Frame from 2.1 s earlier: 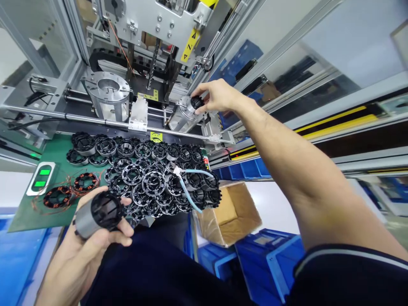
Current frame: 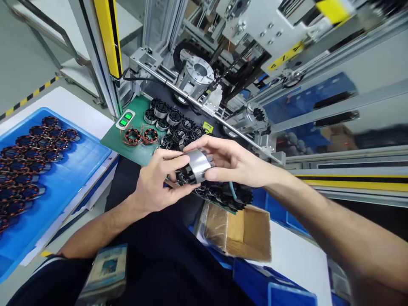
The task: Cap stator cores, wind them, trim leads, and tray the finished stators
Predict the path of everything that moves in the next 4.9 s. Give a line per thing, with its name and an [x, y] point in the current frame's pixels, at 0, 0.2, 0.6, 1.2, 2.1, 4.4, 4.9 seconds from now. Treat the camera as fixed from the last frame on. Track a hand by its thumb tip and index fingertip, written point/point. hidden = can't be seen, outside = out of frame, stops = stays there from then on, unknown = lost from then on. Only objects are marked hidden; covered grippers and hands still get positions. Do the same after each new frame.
steel stator core with black cap: [196, 167] [202, 104] [209, 65] [203, 71] [203, 71] hidden hidden
copper-wound stator: [131, 137] [131, 137] [131, 137] [131, 137] [131, 137] [145, 205] [159, 218]
left hand: [197, 182]/[186, 161] [138, 136]/[122, 121] [112, 120]/[109, 119] [116, 123]/[113, 124] [113, 124]/[111, 126] [151, 217]/[149, 201] [167, 231]/[167, 204]
right hand: [204, 183]/[187, 154] [196, 116]/[198, 97] [198, 76]/[203, 59] [191, 44]/[195, 46] [214, 15]/[200, 37] [238, 192]/[238, 192] [167, 234]/[171, 223]

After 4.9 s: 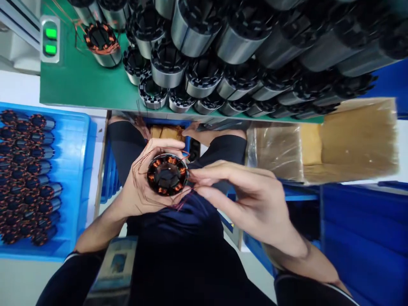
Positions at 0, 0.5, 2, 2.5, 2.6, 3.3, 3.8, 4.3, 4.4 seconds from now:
copper-wound stator: [168, 174] [164, 169] hidden [178, 158] [172, 160] [175, 175] [183, 189] [179, 168] [179, 167]
left hand: [192, 189]/[177, 149] [199, 185]/[169, 151] unknown
right hand: [191, 195]/[182, 174] [210, 186]/[203, 188] [210, 178]/[202, 163] [193, 182]/[198, 184] [191, 188]/[196, 187] [186, 173]/[191, 177] [203, 175]/[212, 173] unknown

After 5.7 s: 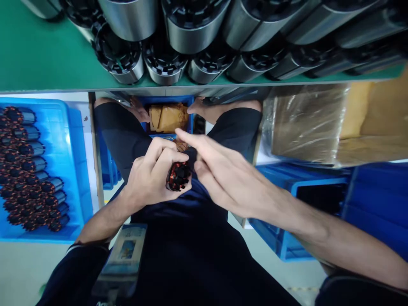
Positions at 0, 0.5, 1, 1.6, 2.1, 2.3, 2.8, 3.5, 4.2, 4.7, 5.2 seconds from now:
copper-wound stator: [178, 175] [177, 182] [192, 187] [207, 205] [119, 180] [93, 173] [16, 143] [18, 40] stops
copper-wound stator: [43, 8] [43, 8] [43, 8] [43, 8] [43, 8] [43, 8] [30, 129] [170, 157] [150, 164] [144, 158] hidden
left hand: [186, 170]/[183, 159] [203, 192]/[196, 172] [205, 208]/[205, 177] [203, 199]/[216, 220] [128, 182]/[136, 172] [91, 169]/[106, 162] [31, 146]/[9, 129] [145, 161]/[129, 117] [184, 209]/[152, 132] [193, 191]/[156, 140] unknown
right hand: [202, 165]/[177, 133] [209, 184]/[223, 201] [204, 194]/[223, 199] [203, 227]/[221, 211] [203, 178]/[194, 197] [50, 92]/[57, 83] [23, 152]/[41, 150] [164, 165]/[172, 172] [184, 177]/[159, 140] unknown

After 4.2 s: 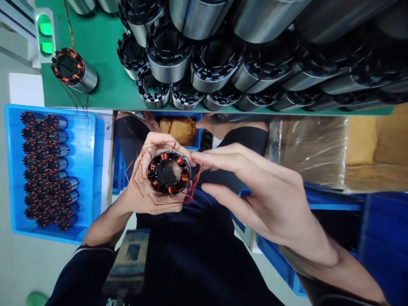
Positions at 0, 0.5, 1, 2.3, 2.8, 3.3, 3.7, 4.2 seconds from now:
copper-wound stator: [169, 173] [162, 168] hidden [178, 178] [177, 177] [175, 175] [172, 173] [172, 179]
left hand: [197, 214]/[174, 148] [205, 198]/[174, 154] unknown
right hand: [198, 186]/[183, 157] [245, 221]/[239, 235] [209, 176]/[200, 170] [203, 165]/[207, 175] [205, 176]/[211, 178] [210, 191]/[194, 189] [199, 175]/[197, 179] [212, 198]/[206, 187]

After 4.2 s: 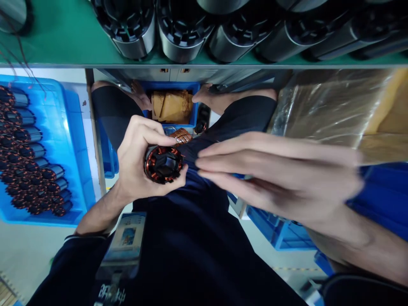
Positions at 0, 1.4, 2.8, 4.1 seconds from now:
copper-wound stator: [164, 164] [185, 162] [184, 187] [146, 131]
left hand: [196, 192]/[174, 143] [175, 153]/[190, 193] [200, 210]/[196, 190] [164, 135]/[149, 110]

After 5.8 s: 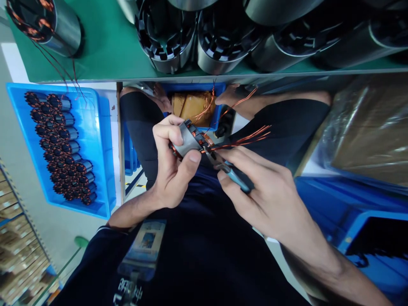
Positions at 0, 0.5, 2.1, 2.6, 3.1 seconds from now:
copper-wound stator: [189, 140] hidden [186, 155] [191, 156] [193, 156]
wire cutters with light blue handles: [228, 170] [207, 134] [231, 175] stops
right hand: [219, 174]/[202, 159] [196, 137]/[195, 144] [226, 173]/[198, 149] [226, 173]/[207, 155] [229, 168]/[202, 144]

